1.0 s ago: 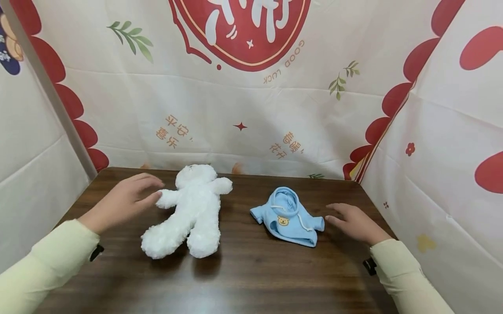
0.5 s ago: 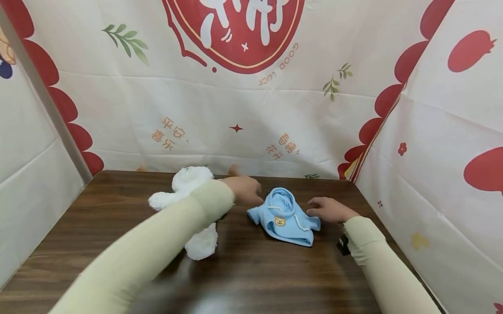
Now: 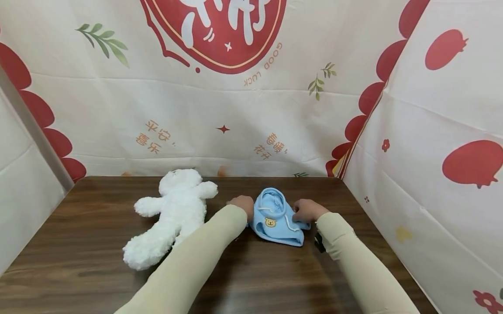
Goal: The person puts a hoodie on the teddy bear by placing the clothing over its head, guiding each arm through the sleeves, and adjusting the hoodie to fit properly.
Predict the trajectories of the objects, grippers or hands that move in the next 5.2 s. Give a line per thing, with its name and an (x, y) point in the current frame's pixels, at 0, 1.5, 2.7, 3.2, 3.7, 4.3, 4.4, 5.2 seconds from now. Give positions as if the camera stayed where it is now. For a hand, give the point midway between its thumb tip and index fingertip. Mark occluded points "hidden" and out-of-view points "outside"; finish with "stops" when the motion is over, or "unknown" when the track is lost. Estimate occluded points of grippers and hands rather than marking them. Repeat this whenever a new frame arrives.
white plush teddy bear: (181, 209) (181, 209) (199, 228) (224, 249) (227, 254) (225, 245) stops
small light blue hoodie: (276, 218) (176, 176) (198, 200) (220, 219) (224, 222) (224, 176) (224, 169) (220, 184)
left hand: (258, 215) (157, 173) (177, 207) (198, 226) (202, 224) (202, 173) (203, 167) (203, 182)
right hand: (304, 217) (211, 166) (232, 194) (256, 213) (262, 219) (262, 171) (262, 164) (256, 178)

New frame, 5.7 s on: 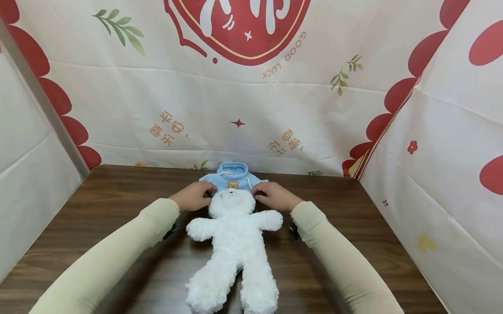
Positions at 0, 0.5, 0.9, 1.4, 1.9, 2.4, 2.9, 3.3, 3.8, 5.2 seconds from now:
small light blue hoodie: (233, 179) (234, 179) (234, 179) (234, 181) (232, 182) (231, 186) (233, 188) (234, 188) (234, 185) (237, 192)
left hand: (223, 194) (223, 197) (225, 196) (224, 199) (221, 201) (225, 212) (226, 218) (229, 214) (224, 209) (232, 213)
right hand: (261, 195) (257, 195) (256, 194) (258, 193) (254, 198) (254, 201) (257, 206) (261, 205) (261, 203) (261, 213)

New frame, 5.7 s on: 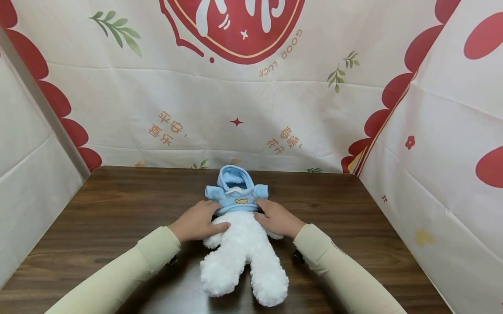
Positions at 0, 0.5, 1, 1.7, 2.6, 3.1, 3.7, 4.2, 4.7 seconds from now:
white plush teddy bear: (242, 234) (241, 233) (242, 234) (241, 234) (243, 231) (259, 224) (247, 221) (238, 221) (236, 217)
small light blue hoodie: (237, 192) (234, 197) (237, 194) (235, 196) (241, 188) (245, 175) (238, 174) (233, 178) (229, 179)
left hand: (234, 218) (229, 224) (239, 211) (237, 216) (243, 214) (250, 209) (245, 195) (232, 206) (224, 211)
right hand: (264, 213) (259, 213) (259, 205) (263, 206) (269, 211) (260, 195) (259, 190) (264, 198) (258, 198)

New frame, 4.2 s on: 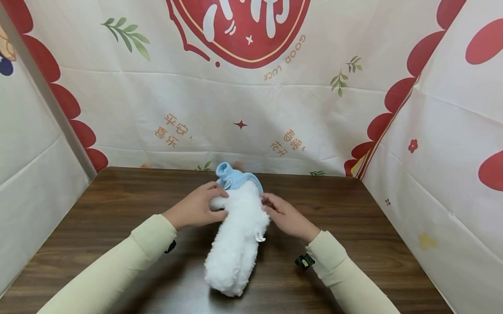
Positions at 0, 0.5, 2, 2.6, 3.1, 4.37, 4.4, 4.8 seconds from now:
left hand: (236, 207) (228, 212) (245, 196) (246, 196) (244, 197) (245, 199) (245, 198) (243, 203)
right hand: (268, 200) (262, 199) (260, 193) (262, 196) (260, 199) (261, 196) (261, 196) (258, 201)

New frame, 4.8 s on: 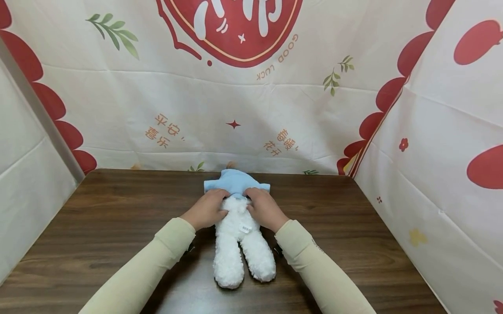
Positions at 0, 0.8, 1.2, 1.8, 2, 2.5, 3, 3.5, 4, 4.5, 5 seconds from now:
small light blue hoodie: (236, 184) (237, 190) (237, 193) (239, 199) (238, 199) (238, 200) (238, 200) (239, 199) (238, 201) stops
left hand: (237, 204) (235, 217) (230, 215) (237, 221) (242, 208) (241, 208) (241, 212) (241, 209) (237, 215) stops
right hand: (253, 201) (256, 212) (259, 214) (259, 218) (254, 204) (253, 208) (257, 213) (258, 214) (253, 205) (254, 212) (256, 215)

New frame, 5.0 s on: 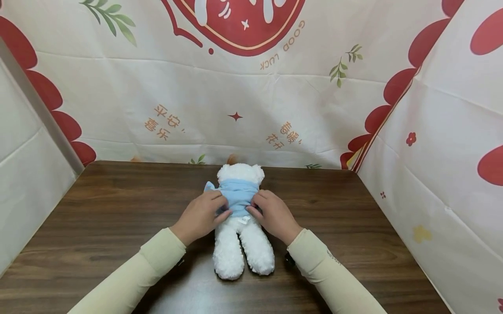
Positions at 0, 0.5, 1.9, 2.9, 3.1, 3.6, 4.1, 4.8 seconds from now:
white plush teddy bear: (239, 218) (239, 212) (239, 212) (240, 215) (243, 212) (255, 211) (247, 212) (234, 211)
small light blue hoodie: (237, 198) (237, 193) (239, 193) (244, 194) (242, 191) (241, 189) (235, 190) (235, 181)
left hand: (237, 210) (235, 214) (236, 204) (240, 194) (239, 192) (241, 203) (243, 191) (235, 199)
right hand: (258, 210) (257, 213) (270, 193) (265, 199) (269, 193) (267, 195) (257, 199) (269, 196)

